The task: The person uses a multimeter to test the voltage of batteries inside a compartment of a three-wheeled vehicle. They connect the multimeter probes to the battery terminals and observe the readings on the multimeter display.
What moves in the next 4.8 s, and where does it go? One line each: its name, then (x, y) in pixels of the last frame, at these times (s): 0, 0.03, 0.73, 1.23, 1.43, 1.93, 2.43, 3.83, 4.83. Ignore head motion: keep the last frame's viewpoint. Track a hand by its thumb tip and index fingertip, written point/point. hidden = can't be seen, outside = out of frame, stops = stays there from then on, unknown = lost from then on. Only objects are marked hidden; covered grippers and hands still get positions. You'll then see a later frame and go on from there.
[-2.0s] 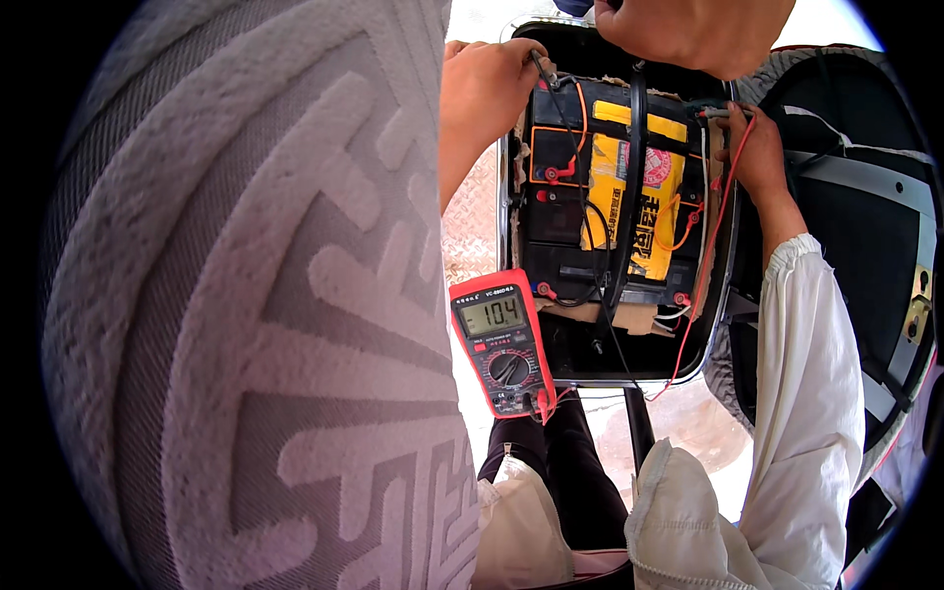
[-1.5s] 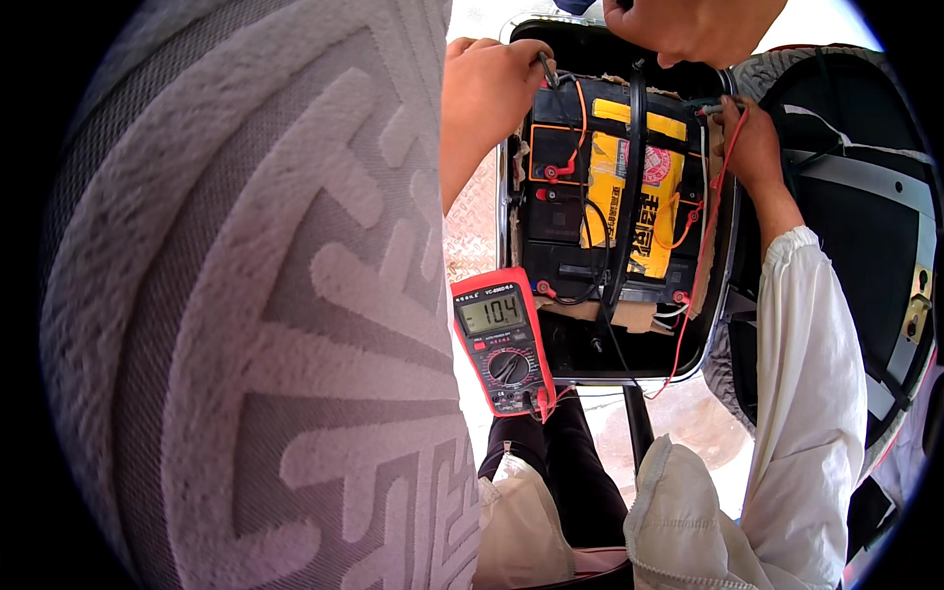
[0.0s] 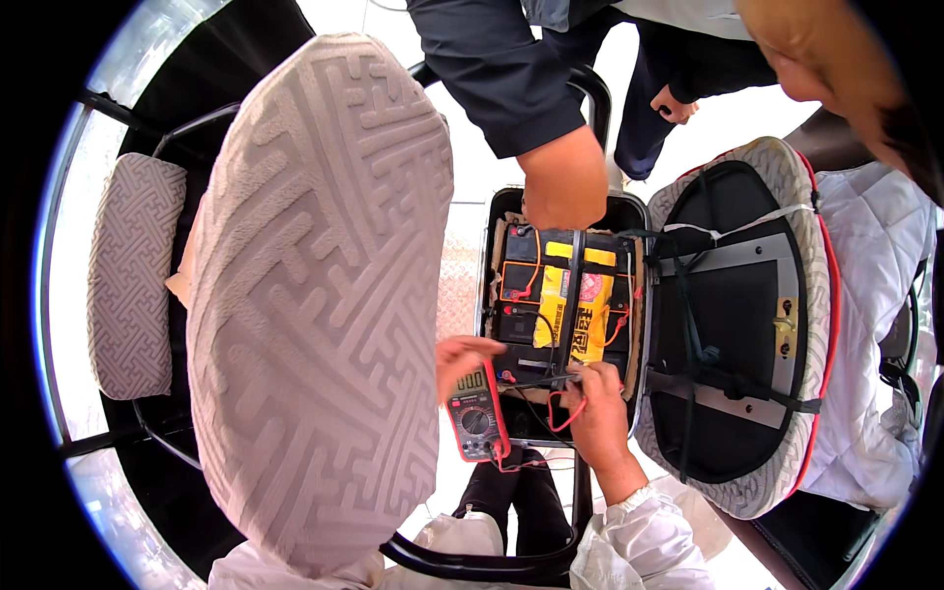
black multimeter probe: (558, 379) (568, 381) (607, 395) (607, 365) (592, 373) stops
red multimeter probe: (568, 386) (578, 389) (615, 405) (599, 371) (584, 381) (592, 386) (593, 380) stops
left hand: (484, 361)/(497, 344) (461, 354)/(472, 337) (555, 547)/(564, 540) (667, 172)/(666, 149) (575, 9)/(583, 23) (565, 10)/(588, 27) (572, 12)/(595, 31) (579, 9)/(600, 25) (590, 11)/(605, 38)
right hand: (578, 389)/(582, 369) (588, 392)/(591, 373) (627, 402)/(629, 380) (605, 363)/(609, 352) (591, 377)/(593, 364) (599, 379)/(601, 370) (596, 368)/(600, 359) stops

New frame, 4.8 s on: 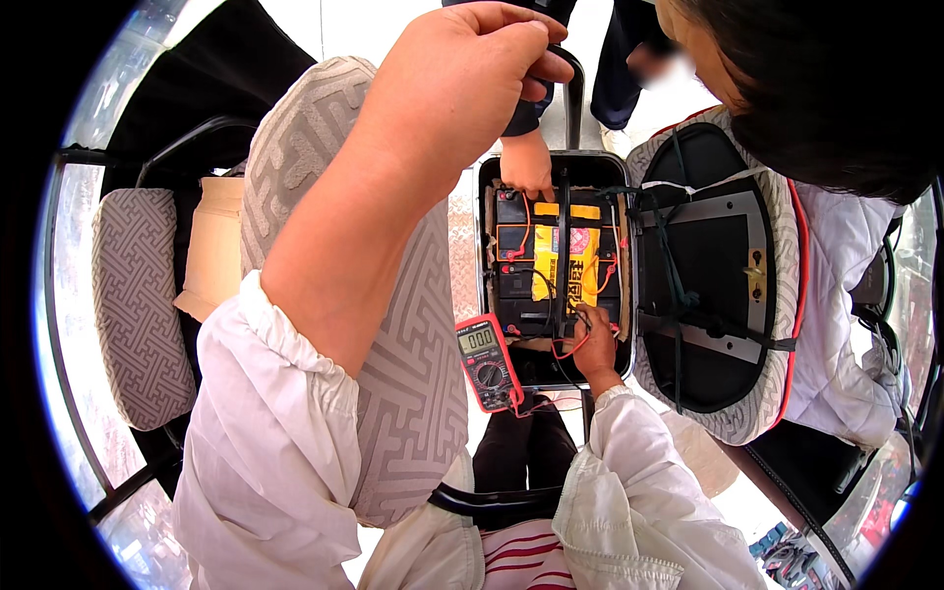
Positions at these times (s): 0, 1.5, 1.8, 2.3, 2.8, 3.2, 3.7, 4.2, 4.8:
black multimeter probe: (581, 316) (576, 317) (579, 318) (577, 318) (577, 320) (578, 319) (548, 220) (536, 228) (573, 320)
left hand: (548, 29)/(562, 45) (549, 30)/(567, 44) (549, 33)/(566, 47) (549, 27)/(564, 42) (551, 30)/(568, 45) (558, 19)/(573, 36) (539, 7)/(558, 27) (551, 9)/(562, 38) (531, 2)/(564, 31)
right hand: (581, 322)/(580, 308) (579, 325)/(578, 309) (579, 326)/(581, 307) (579, 328)/(577, 310) (576, 326)/(578, 308) (579, 319)/(579, 304) (542, 220)/(544, 205) (544, 226)/(537, 207) (588, 298)/(591, 281)

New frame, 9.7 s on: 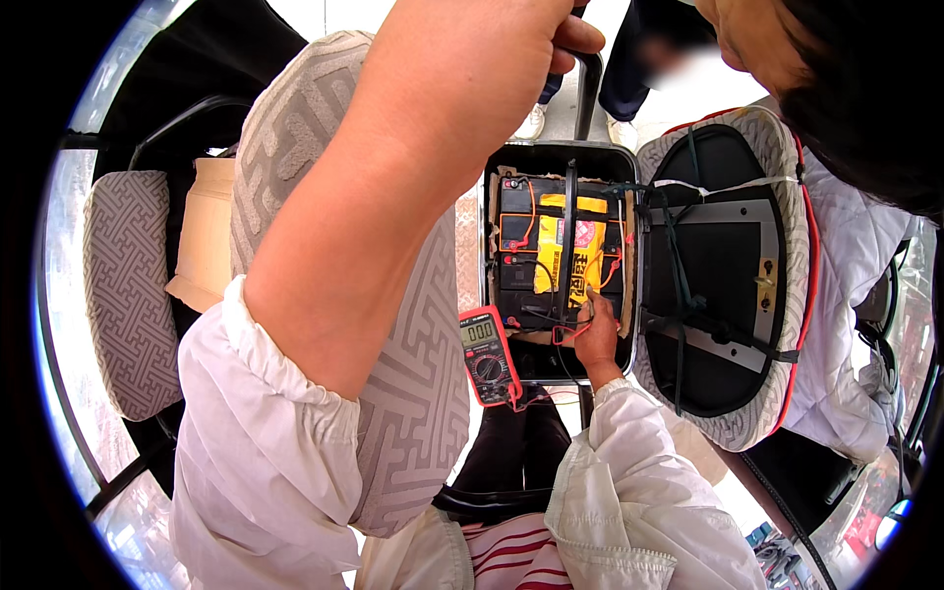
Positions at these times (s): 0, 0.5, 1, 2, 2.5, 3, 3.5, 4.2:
left hand: outside/(592, 11) outside/(581, 4) outside/(599, 12) outside/(585, 1) outside/(596, 7) outside/(594, 8) outside/(590, 8) outside/(571, 4)

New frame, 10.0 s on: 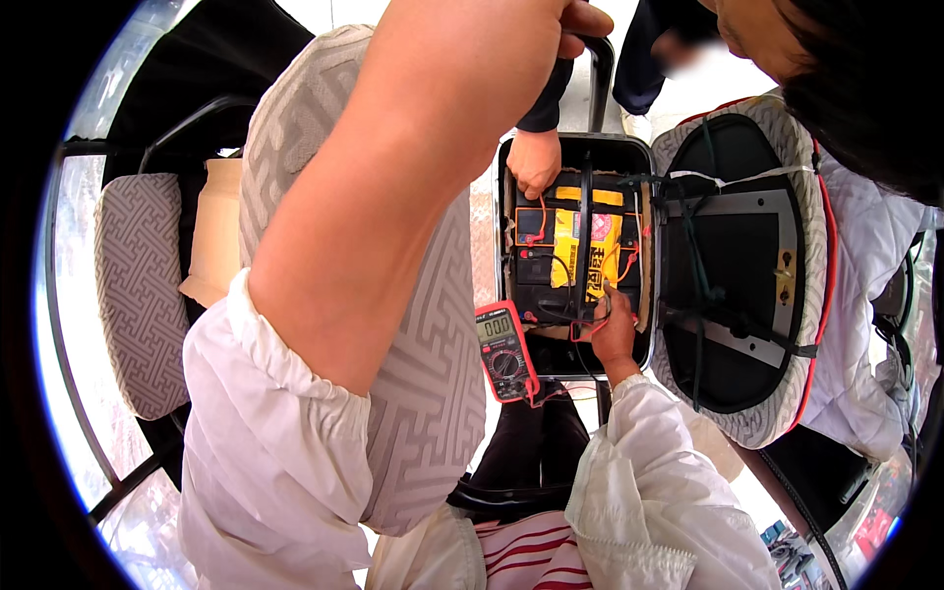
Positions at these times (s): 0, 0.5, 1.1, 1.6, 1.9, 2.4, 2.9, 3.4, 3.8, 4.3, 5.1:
black multimeter probe: (583, 320) (580, 315) (596, 235) (614, 229) (620, 227) (618, 230) (626, 214) (630, 223) (627, 253) (596, 324) (615, 243)
red multimeter probe: (593, 327) (590, 324) (601, 240) (619, 236) (624, 237) (623, 241) (631, 224) (634, 233) (631, 263) (606, 337) (617, 253)
left hand: outside outside outside outside/(593, 5) outside/(602, 1) outside/(604, 2) outside/(616, 8) outside/(620, 18) outside/(632, 19) outside/(620, 9) outside/(629, 3)
right hand: (602, 301)/(607, 284) (596, 288)/(600, 271) (608, 212)/(610, 202) (615, 209)/(616, 201) (621, 204)/(620, 202) (620, 207)/(619, 201) (623, 188)/(620, 186) (625, 199)/(624, 195) (626, 227)/(622, 220) (619, 303)/(619, 293) (625, 224)/(629, 218)

